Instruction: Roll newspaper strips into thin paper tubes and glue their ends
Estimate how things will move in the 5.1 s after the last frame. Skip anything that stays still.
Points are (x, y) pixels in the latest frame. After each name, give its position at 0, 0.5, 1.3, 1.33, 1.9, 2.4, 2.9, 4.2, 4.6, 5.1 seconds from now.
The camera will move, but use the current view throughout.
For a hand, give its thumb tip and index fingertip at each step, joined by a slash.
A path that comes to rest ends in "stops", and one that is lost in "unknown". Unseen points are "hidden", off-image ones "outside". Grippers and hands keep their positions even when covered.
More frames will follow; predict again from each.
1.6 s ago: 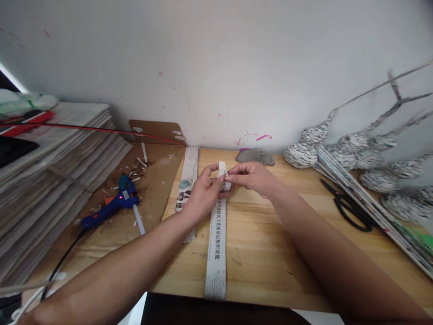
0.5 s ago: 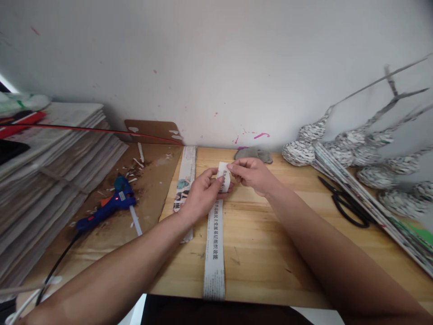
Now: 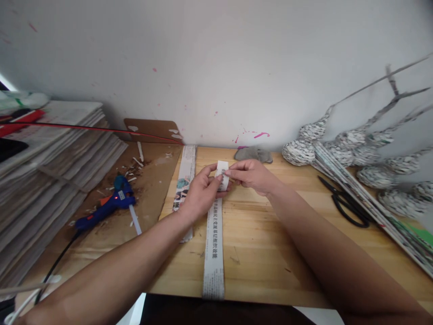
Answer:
left hand: (226, 175)/(223, 166) (226, 175)/(224, 167) (227, 177)/(225, 166) (227, 177)/(224, 166) (228, 179)/(225, 167) (227, 177)/(223, 166) (226, 179)/(224, 166) (230, 178)/(231, 178) (232, 179)/(229, 184) (229, 176)/(226, 179)
right hand: (226, 172)/(226, 177) (225, 170)/(226, 178) (223, 170)/(228, 176) (223, 170)/(228, 176) (227, 162)/(235, 172) (225, 171)/(225, 176) (224, 170)/(225, 177) (252, 159)/(256, 156) (248, 156)/(253, 154) (222, 170)/(224, 175)

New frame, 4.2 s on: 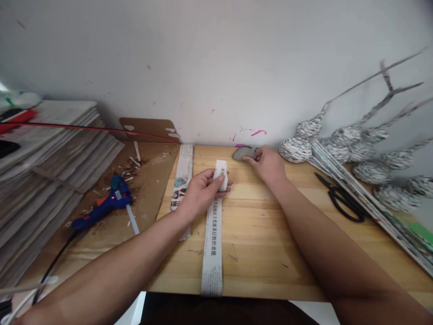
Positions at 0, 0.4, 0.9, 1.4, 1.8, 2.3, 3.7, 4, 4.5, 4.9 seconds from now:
right hand: (249, 156)/(253, 153) (246, 153)/(250, 152) (219, 167)/(221, 173) (221, 169)/(219, 170) (220, 167)/(221, 169) (223, 165)/(222, 168) (222, 164)/(225, 169) (221, 164)/(226, 169) stops

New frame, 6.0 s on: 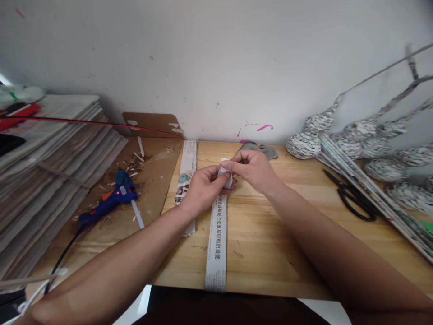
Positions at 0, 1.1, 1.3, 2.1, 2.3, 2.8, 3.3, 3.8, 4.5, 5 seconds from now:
left hand: (234, 172)/(235, 176) (234, 172)/(236, 176) (237, 175)/(237, 176) (236, 175)/(238, 179) (238, 177)/(239, 180) (238, 177)/(239, 181) (239, 178)/(240, 182) (241, 179)/(242, 181) (243, 184)/(243, 187) (244, 184)/(242, 190)
right hand: (222, 164)/(233, 168) (224, 167)/(226, 171) (224, 165)/(228, 168) (223, 167)/(224, 172) (221, 167)/(226, 171) (222, 167)/(224, 171) (223, 167)/(224, 172) (225, 167)/(226, 171) (225, 163)/(232, 168) (227, 159)/(230, 166)

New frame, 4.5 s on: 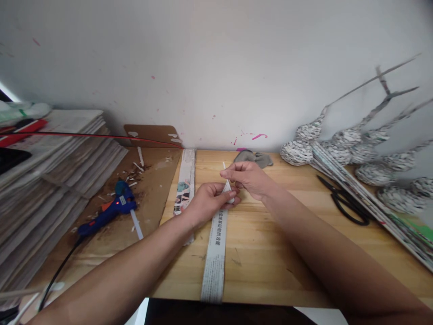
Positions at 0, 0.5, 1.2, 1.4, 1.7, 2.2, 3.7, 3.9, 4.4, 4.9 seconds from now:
newspaper strip with black headline and red print: (219, 230) (219, 228) (219, 226) (219, 226) (218, 226) (219, 225) (220, 223) stops
left hand: (239, 191)/(240, 194) (240, 192)/(239, 198) (240, 192)/(240, 200) (239, 190)/(240, 197) (240, 191)/(240, 200) stops

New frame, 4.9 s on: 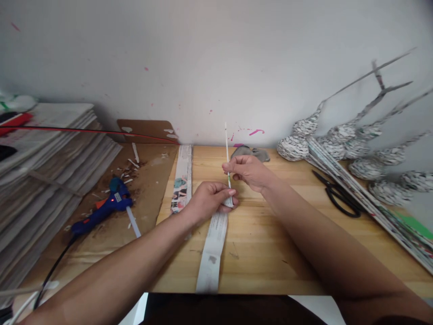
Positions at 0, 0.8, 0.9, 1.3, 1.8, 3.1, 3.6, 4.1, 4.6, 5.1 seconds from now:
newspaper strip with black headline and red print: (220, 217) (218, 212) (217, 209) (215, 201) (214, 202) (222, 208) (222, 210) (223, 210) (215, 197) (216, 198)
left hand: (238, 190)/(238, 197) (231, 180)/(232, 184) (227, 175)/(229, 178) (215, 166)/(219, 168) (213, 165)/(216, 167) (230, 179)/(233, 183) (233, 184)/(234, 190) (234, 185)/(234, 190) (215, 166)/(219, 168) (217, 166)/(220, 169)
right hand: (223, 166)/(228, 171) (223, 166)/(218, 172) (223, 165)/(220, 171) (220, 175)/(221, 177) (219, 176)/(220, 179) (218, 170)/(212, 174) (218, 172)/(217, 177) (219, 170)/(218, 174) (219, 174)/(220, 178) (220, 176)/(221, 182)

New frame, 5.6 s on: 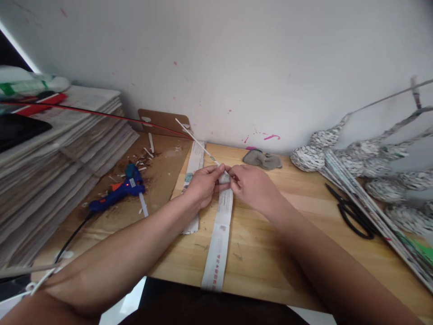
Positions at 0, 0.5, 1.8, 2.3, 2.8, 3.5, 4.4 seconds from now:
newspaper strip with black headline and red print: (225, 198) (228, 199) (239, 203) (241, 205) (242, 204) (245, 194) (248, 193)
left hand: (227, 165)/(230, 169) (232, 169)/(236, 173) (249, 192)/(250, 198) (251, 196)/(252, 202) (252, 198)/(253, 203) (254, 200)/(254, 205) (257, 201)/(255, 208)
right hand: (234, 179)/(231, 177) (260, 162)/(260, 161) (236, 167)/(235, 171) (239, 166)/(242, 170) (240, 165)/(238, 170) (243, 166)/(242, 171) (250, 161)/(241, 166)

